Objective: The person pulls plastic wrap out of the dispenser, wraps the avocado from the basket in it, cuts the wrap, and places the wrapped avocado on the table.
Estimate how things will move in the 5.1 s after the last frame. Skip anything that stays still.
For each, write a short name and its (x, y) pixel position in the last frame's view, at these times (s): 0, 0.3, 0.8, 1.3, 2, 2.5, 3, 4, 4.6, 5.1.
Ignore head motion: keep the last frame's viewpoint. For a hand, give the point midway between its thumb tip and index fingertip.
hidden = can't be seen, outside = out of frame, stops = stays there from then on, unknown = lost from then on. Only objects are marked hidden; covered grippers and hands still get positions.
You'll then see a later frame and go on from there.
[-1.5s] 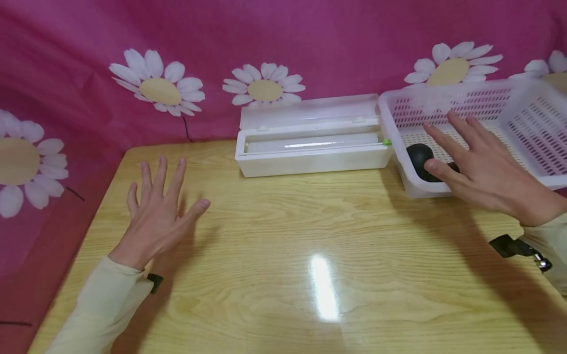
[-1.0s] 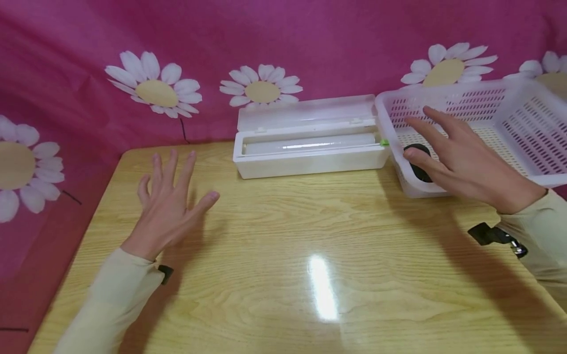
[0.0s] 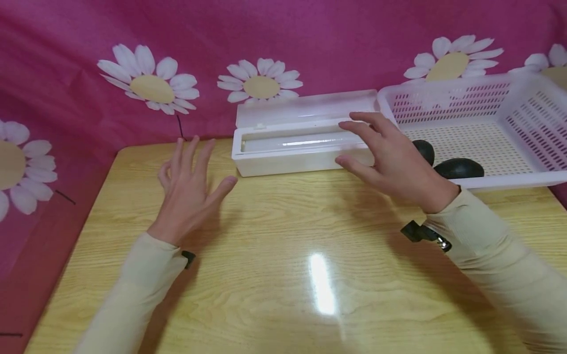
left hand: (231, 159) (240, 157) (253, 149) (270, 145) (283, 144) (288, 154) (288, 156) (284, 156) (290, 148) (289, 148)
right hand: (341, 145) (322, 151) (317, 151) (327, 139) (334, 141) (334, 148) (334, 150) (335, 147) (333, 148) (329, 147)

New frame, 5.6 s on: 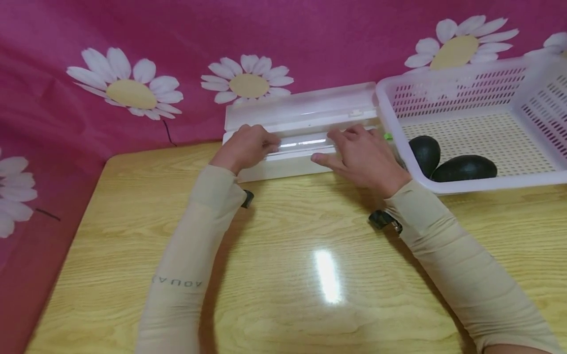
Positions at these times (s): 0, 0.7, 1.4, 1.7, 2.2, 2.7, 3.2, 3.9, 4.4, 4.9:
clear plastic wrap: (301, 144) (301, 144) (301, 144) (309, 144) (313, 142) (314, 141) (313, 137) (311, 131) (307, 131) (301, 132)
left hand: (282, 151) (280, 153) (283, 153) (296, 151) (298, 151) (296, 150) (294, 145) (291, 131) (283, 141) (269, 144)
right hand: (323, 149) (327, 152) (333, 153) (338, 140) (339, 134) (339, 135) (337, 131) (338, 119) (340, 115) (340, 113)

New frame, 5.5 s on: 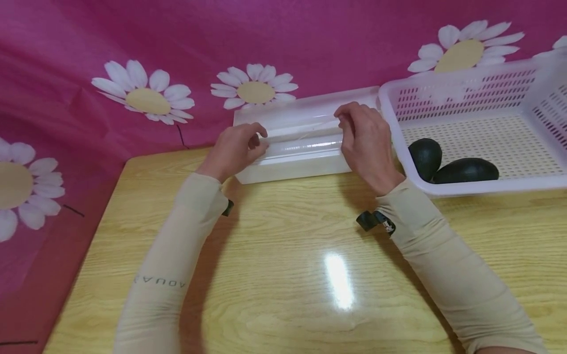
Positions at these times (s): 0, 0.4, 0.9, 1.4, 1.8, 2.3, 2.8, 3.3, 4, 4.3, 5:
clear plastic wrap: (305, 137) (305, 138) (305, 138) (298, 136) (293, 137) (293, 143) (294, 144) (304, 142) (304, 142) (303, 141) (301, 135)
left hand: (272, 145) (270, 149) (272, 153) (251, 137) (244, 136) (246, 139) (246, 139) (248, 140) (243, 137) (239, 133) (227, 126)
right hand: (342, 118) (342, 118) (342, 117) (341, 119) (342, 120) (335, 139) (345, 145) (363, 135) (364, 132) (369, 136) (370, 120)

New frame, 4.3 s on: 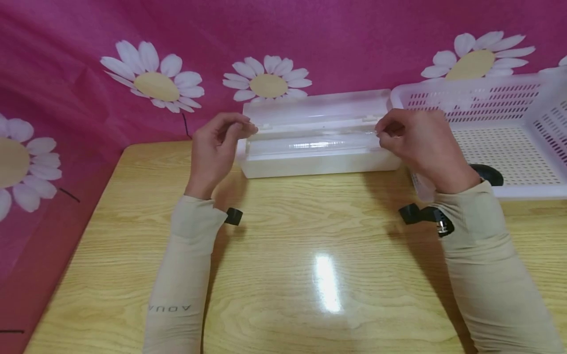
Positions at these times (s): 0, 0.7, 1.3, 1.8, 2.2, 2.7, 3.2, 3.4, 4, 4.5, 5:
clear plastic wrap: (315, 137) (315, 131) (316, 128) (315, 125) (313, 122) (315, 119) (323, 163) (324, 191) (323, 219) stops
left hand: (252, 125) (242, 117) (229, 109) (218, 109) (211, 108) (188, 112) (199, 201) (208, 231) (233, 279) (251, 288) (260, 292)
right hand: (380, 137) (383, 121) (394, 110) (409, 103) (419, 100) (442, 81) (441, 168) (435, 213) (410, 279) (395, 285) (386, 281)

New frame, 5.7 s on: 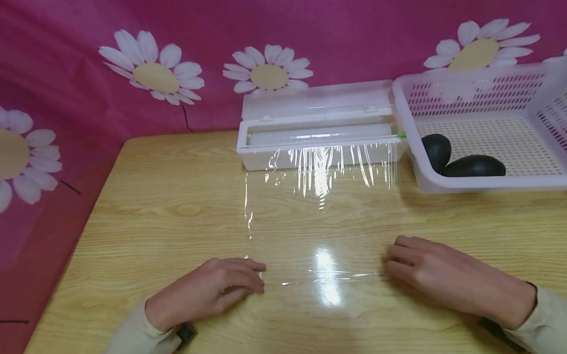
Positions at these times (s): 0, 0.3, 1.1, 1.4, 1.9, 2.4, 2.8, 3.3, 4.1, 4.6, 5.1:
dark green avocado: (475, 167) (475, 167) (475, 167) (475, 167) (475, 167) (475, 167) (475, 167) (469, 165) (484, 153) (480, 136) (442, 145)
left hand: (261, 286) (262, 286) (267, 276) (266, 250) (279, 229) (284, 228) (286, 229) (286, 234) stops
right hand: (390, 268) (391, 268) (389, 259) (396, 248) (426, 201) (453, 152) (457, 163) (459, 172) (476, 156) (468, 139) (437, 147)

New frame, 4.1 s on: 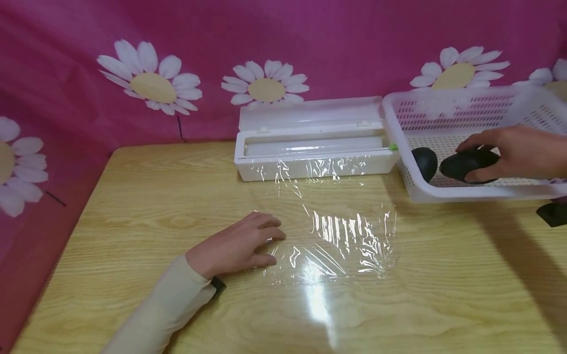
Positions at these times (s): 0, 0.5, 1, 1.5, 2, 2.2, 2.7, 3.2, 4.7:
dark green avocado: (470, 165) (467, 150) (438, 157) (405, 167) (371, 183) (361, 189) (340, 208) (333, 220) (331, 235)
right hand: (459, 168) (452, 152) (426, 160) (397, 172) (365, 188) (355, 193) (337, 214) (329, 224) (324, 239)

